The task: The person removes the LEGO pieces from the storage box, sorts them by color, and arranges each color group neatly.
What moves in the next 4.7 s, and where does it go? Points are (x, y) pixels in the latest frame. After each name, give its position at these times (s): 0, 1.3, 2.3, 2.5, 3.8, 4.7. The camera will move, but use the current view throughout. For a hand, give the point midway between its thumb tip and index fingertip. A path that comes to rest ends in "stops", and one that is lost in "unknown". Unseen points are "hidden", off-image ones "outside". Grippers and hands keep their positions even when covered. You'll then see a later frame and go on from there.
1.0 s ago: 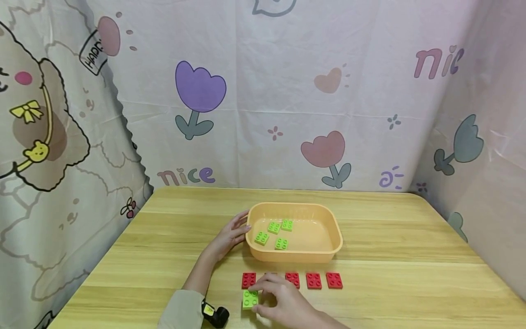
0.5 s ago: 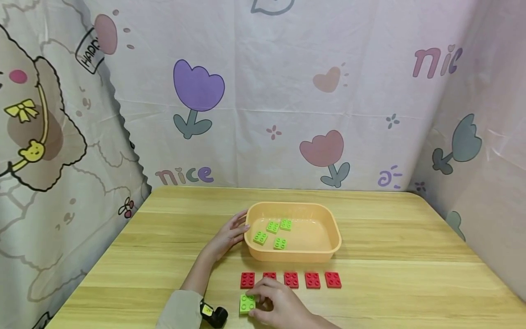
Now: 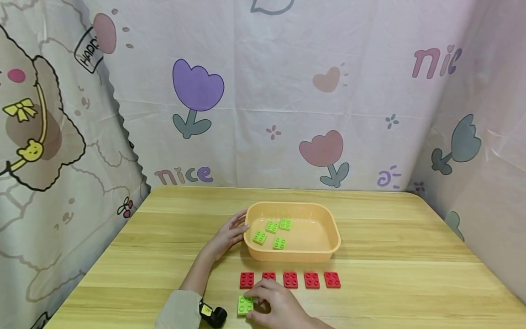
right hand: (238, 312) (238, 313) (240, 305) (247, 291) (276, 243) (276, 242)

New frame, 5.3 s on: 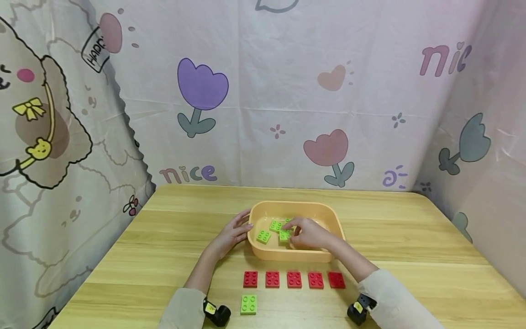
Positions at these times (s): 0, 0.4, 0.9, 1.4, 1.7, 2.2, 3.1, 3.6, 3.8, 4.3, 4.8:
lime green LEGO brick: (285, 236) (286, 234) (287, 237) (287, 241) (285, 248) (282, 265) (274, 286) (272, 298) (271, 299) stops
right hand: (280, 238) (281, 237) (282, 241) (282, 246) (281, 253) (278, 270) (270, 292) (266, 304) (266, 306) stops

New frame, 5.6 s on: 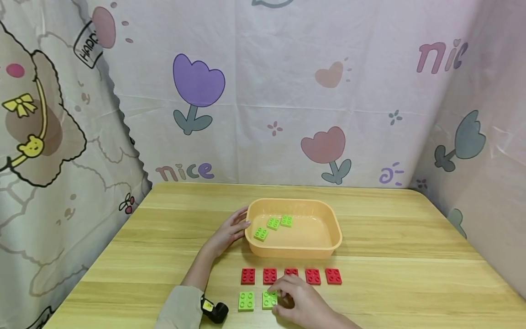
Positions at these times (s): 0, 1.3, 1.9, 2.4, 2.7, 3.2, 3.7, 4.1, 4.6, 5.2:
right hand: (264, 307) (263, 308) (264, 297) (269, 264) (264, 244) (259, 231) (258, 233) (258, 235) stops

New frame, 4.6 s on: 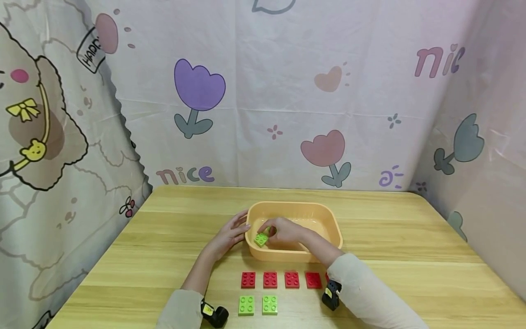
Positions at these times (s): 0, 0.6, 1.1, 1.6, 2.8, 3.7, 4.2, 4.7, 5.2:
lime green LEGO brick: (261, 239) (261, 238) (263, 233) (270, 233) (281, 236) (291, 254) (294, 270) (294, 284) (293, 295)
right hand: (256, 241) (257, 240) (259, 235) (266, 236) (278, 239) (288, 259) (291, 275) (290, 289) (289, 301)

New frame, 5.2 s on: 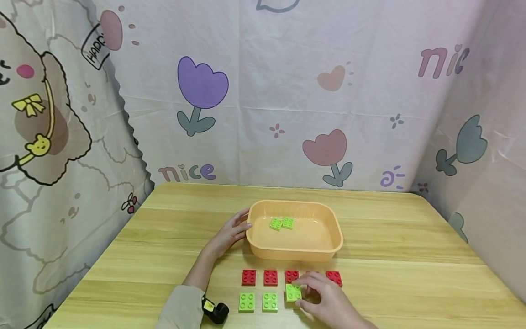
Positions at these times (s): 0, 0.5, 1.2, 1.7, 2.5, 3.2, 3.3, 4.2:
right hand: (289, 299) (289, 303) (289, 307) (289, 307) (289, 305) (295, 259) (293, 251) (284, 220)

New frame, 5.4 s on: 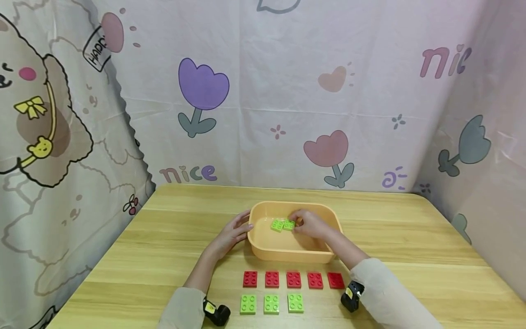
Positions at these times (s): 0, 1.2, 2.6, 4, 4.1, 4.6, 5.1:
lime green LEGO brick: (289, 225) (291, 226) (307, 251) (320, 293) (320, 295) (319, 299) (320, 301)
right hand: (286, 228) (289, 230) (306, 258) (319, 299) (319, 300) (317, 306) (317, 308)

